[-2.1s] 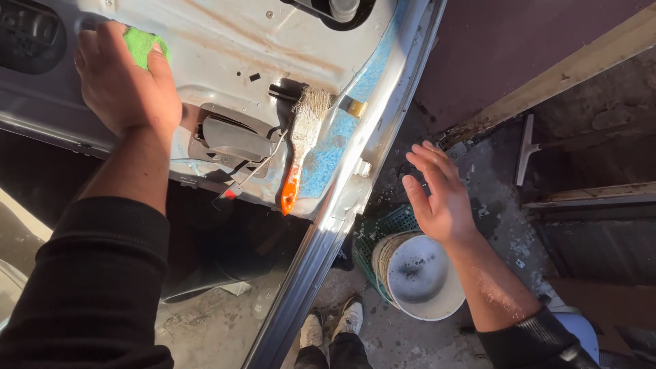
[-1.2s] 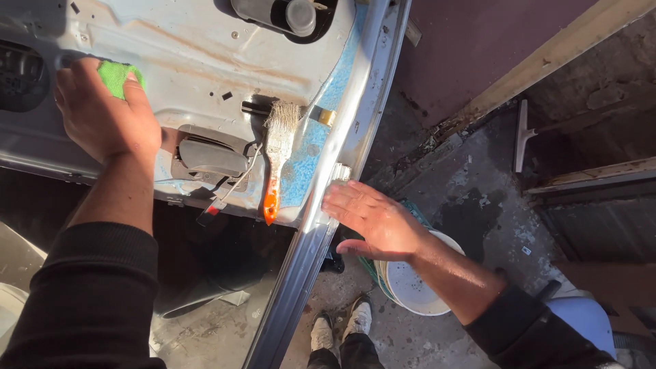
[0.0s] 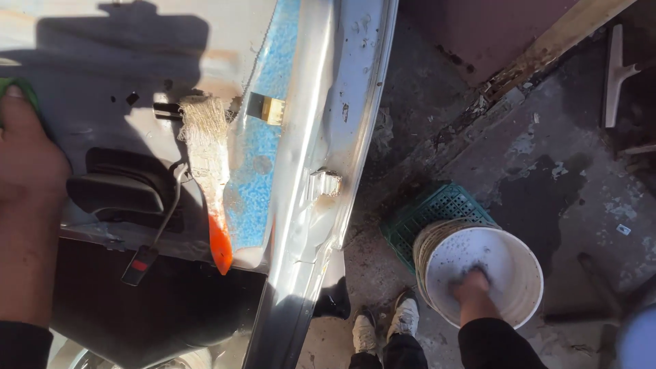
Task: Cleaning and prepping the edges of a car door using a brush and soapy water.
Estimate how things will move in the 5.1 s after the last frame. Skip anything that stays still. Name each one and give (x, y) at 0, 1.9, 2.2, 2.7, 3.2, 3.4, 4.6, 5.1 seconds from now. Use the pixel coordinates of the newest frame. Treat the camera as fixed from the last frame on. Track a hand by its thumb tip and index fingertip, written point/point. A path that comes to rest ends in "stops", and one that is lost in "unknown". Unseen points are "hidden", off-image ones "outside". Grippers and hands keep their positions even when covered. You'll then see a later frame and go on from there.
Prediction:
paintbrush with orange-tipped handle: (211, 182) (211, 182) (211, 182) (211, 182) (211, 182) (211, 182) (211, 182) (245, 178)
green sponge: (12, 97) (29, 120) (36, 126) (51, 116) (54, 115) (57, 115) (69, 107) (59, 99)
left hand: (15, 95)/(46, 110) (33, 121)/(49, 115) (49, 121)/(9, 120) (57, 118)/(21, 117) (60, 115)/(27, 116) (64, 112)/(33, 112) (86, 103)/(43, 98) (73, 96)/(40, 95)
right hand: (456, 277)/(469, 265) (481, 252)/(480, 263) (350, 242)/(331, 223) (359, 257)/(344, 219) (370, 204)/(378, 192) (333, 260)/(329, 185) (330, 199)/(324, 200) (267, 223)/(247, 213)

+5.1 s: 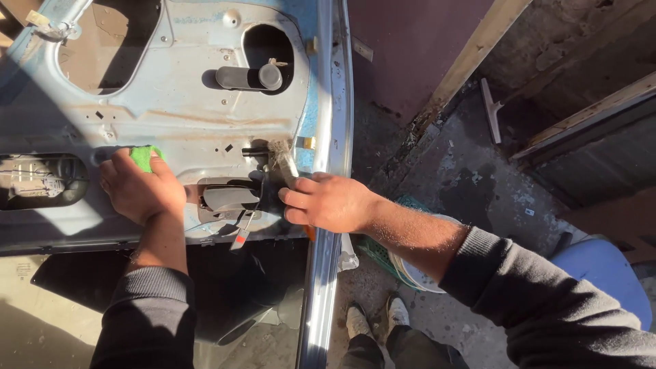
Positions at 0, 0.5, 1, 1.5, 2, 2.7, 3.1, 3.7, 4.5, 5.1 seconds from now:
paintbrush with orange-tipped handle: (291, 179) (381, 156) (371, 156) (385, 124) (355, 96) (381, 114) (372, 145) (372, 8) (369, 5) (355, 26)
left hand: (152, 157)/(133, 157) (153, 161)/(136, 156) (151, 159)/(133, 154) (150, 160)/(131, 156) (148, 164)/(128, 162) (146, 160)/(128, 160) (146, 160)/(131, 155) (145, 170)/(133, 161) stops
right hand: (305, 212)/(292, 205) (384, 152)/(392, 143) (372, 153)/(377, 146) (382, 125)/(387, 121) (357, 106)/(352, 101) (372, 117)/(385, 114) (372, 150)/(378, 144) (370, 8)/(377, 3) (368, 8)/(366, 3) (361, 42)/(358, 33)

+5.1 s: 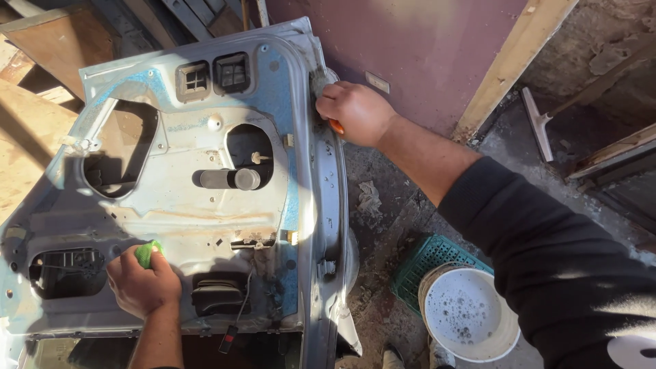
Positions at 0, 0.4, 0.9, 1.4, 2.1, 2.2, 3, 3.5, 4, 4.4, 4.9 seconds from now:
paintbrush with orange-tipped handle: (327, 103) (352, 87) (365, 84) (354, 90) (349, 80) (349, 78) (349, 82) (354, 87) (369, 127) (371, 149) (485, 313)
green sponge: (148, 254) (143, 262) (126, 260) (118, 262) (125, 261) (124, 260) (124, 262) (129, 263) (132, 262) (133, 258) (129, 269)
left hand: (154, 253)/(143, 249) (153, 257)/(142, 258) (139, 256)/(124, 255) (130, 259)/(120, 261) (136, 258)/(124, 253) (135, 258)/(123, 254) (136, 260)/(122, 258) (139, 262)/(126, 259) (143, 259)/(130, 258) (141, 260)/(132, 257) (138, 265)/(128, 264)
right hand: (336, 115)/(330, 109) (350, 86)/(364, 88) (362, 83)/(374, 83) (347, 97)/(360, 94) (347, 90)/(355, 83) (346, 90)/(353, 83) (349, 92)/(356, 87) (352, 85)/(362, 83) (358, 124)/(373, 126) (363, 156)/(380, 160) (489, 321)/(486, 317)

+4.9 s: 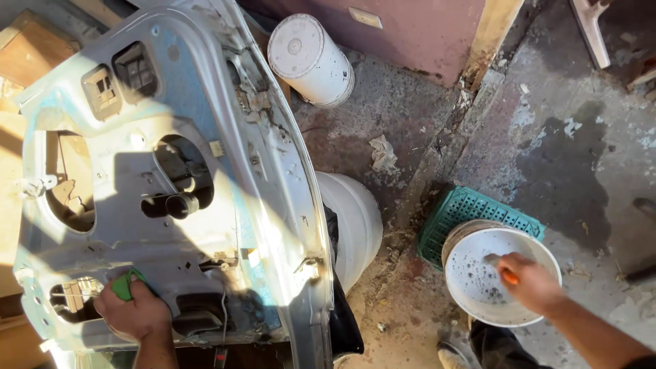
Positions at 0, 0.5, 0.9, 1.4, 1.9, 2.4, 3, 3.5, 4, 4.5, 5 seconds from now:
paintbrush with orange-tipped handle: (501, 269) (502, 216) (261, 62) (244, 18) (269, 57) (293, 88) (299, 115) (278, 104) (273, 115) (269, 128) (284, 100)
green sponge: (126, 284) (141, 275) (142, 271) (138, 269) (149, 269) stops
left hand: (133, 279)/(125, 279) (147, 269)/(136, 272) (151, 265)/(140, 268) (151, 266)/(140, 267) (153, 265)/(142, 268) (154, 266)/(142, 269) (151, 266)/(139, 270) (148, 269)/(140, 273) (152, 268)/(137, 268) (154, 265)/(141, 265) (157, 266)/(144, 266)
right hand: (506, 276)/(503, 273) (496, 215)/(502, 215) (266, 60)/(263, 60) (259, 32)/(257, 32) (267, 54)/(262, 51) (295, 91)/(299, 94) (293, 109)/(297, 112) (270, 98)/(273, 103) (271, 109)/(273, 115) (262, 133)/(279, 140) (289, 113)/(287, 111)

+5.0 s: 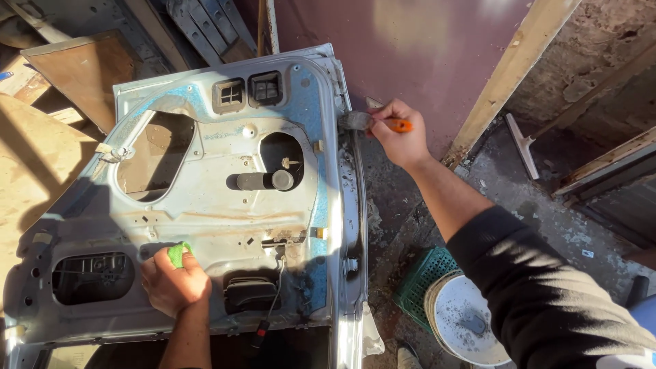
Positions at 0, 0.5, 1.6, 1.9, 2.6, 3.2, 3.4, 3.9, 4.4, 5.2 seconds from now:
paintbrush with orange-tipped handle: (375, 123) (381, 120) (497, 328) (499, 336) (386, 138) (385, 141) (380, 143) (381, 119) (373, 133) (355, 170)
green sponge: (178, 254) (172, 256) (154, 269) (158, 264) (156, 267) (157, 267) (157, 267) (163, 258) (172, 258) (172, 256)
left hand: (188, 255)/(173, 253) (180, 257)/(167, 256) (162, 264)/(151, 265) (166, 265)/(156, 261) (167, 260)/(151, 264) (166, 260)/(150, 264) (168, 259)/(151, 262) (172, 253)/(157, 256) (179, 257)/(165, 257) (179, 253)/(165, 256)
right hand: (374, 134)/(375, 131) (381, 124)/(385, 123) (497, 330)/(496, 328) (496, 332)/(496, 337) (388, 142)/(388, 138) (377, 148)/(377, 145) (376, 148)/(376, 145) (376, 118)/(377, 120) (372, 137)/(373, 138) (355, 180)/(351, 168)

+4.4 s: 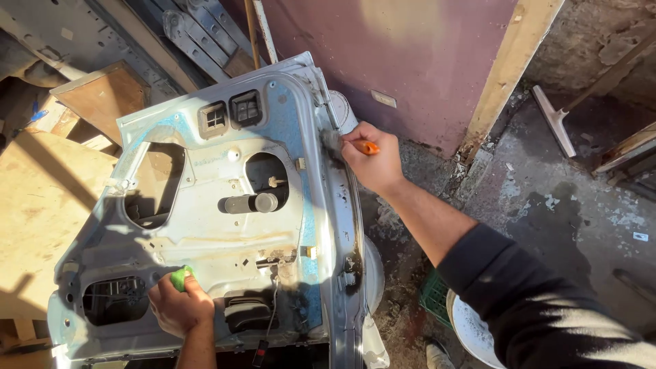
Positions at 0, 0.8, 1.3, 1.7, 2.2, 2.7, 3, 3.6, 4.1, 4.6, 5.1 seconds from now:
paintbrush with orange-tipped handle: (348, 142) (339, 179) (348, 106) (334, 93) (348, 103) (338, 89) (359, 80) (336, 100) (358, 134) (492, 281) (519, 309)
green sponge: (180, 278) (179, 276) (175, 279) (166, 283) (151, 285) (154, 282) (161, 282) (154, 290) (165, 291) (176, 282) (175, 280)
left hand: (187, 276)/(174, 277) (185, 273)/(173, 277) (183, 277)/(171, 279) (173, 278)/(162, 281) (162, 280)/(153, 281) (169, 275)/(164, 277) (172, 279)/(166, 279) (164, 285)/(159, 285) (172, 288)/(159, 287) (183, 283)/(173, 280) (179, 279)/(169, 280)
right hand: (347, 147)/(349, 148) (340, 188)/(335, 178) (345, 107)/(349, 109) (333, 96)/(331, 97) (345, 103)/(351, 101) (324, 83)/(344, 100) (346, 62)/(362, 92) (332, 100)/(342, 107) (350, 131)/(365, 135) (491, 278)/(487, 276) (519, 305)/(519, 303)

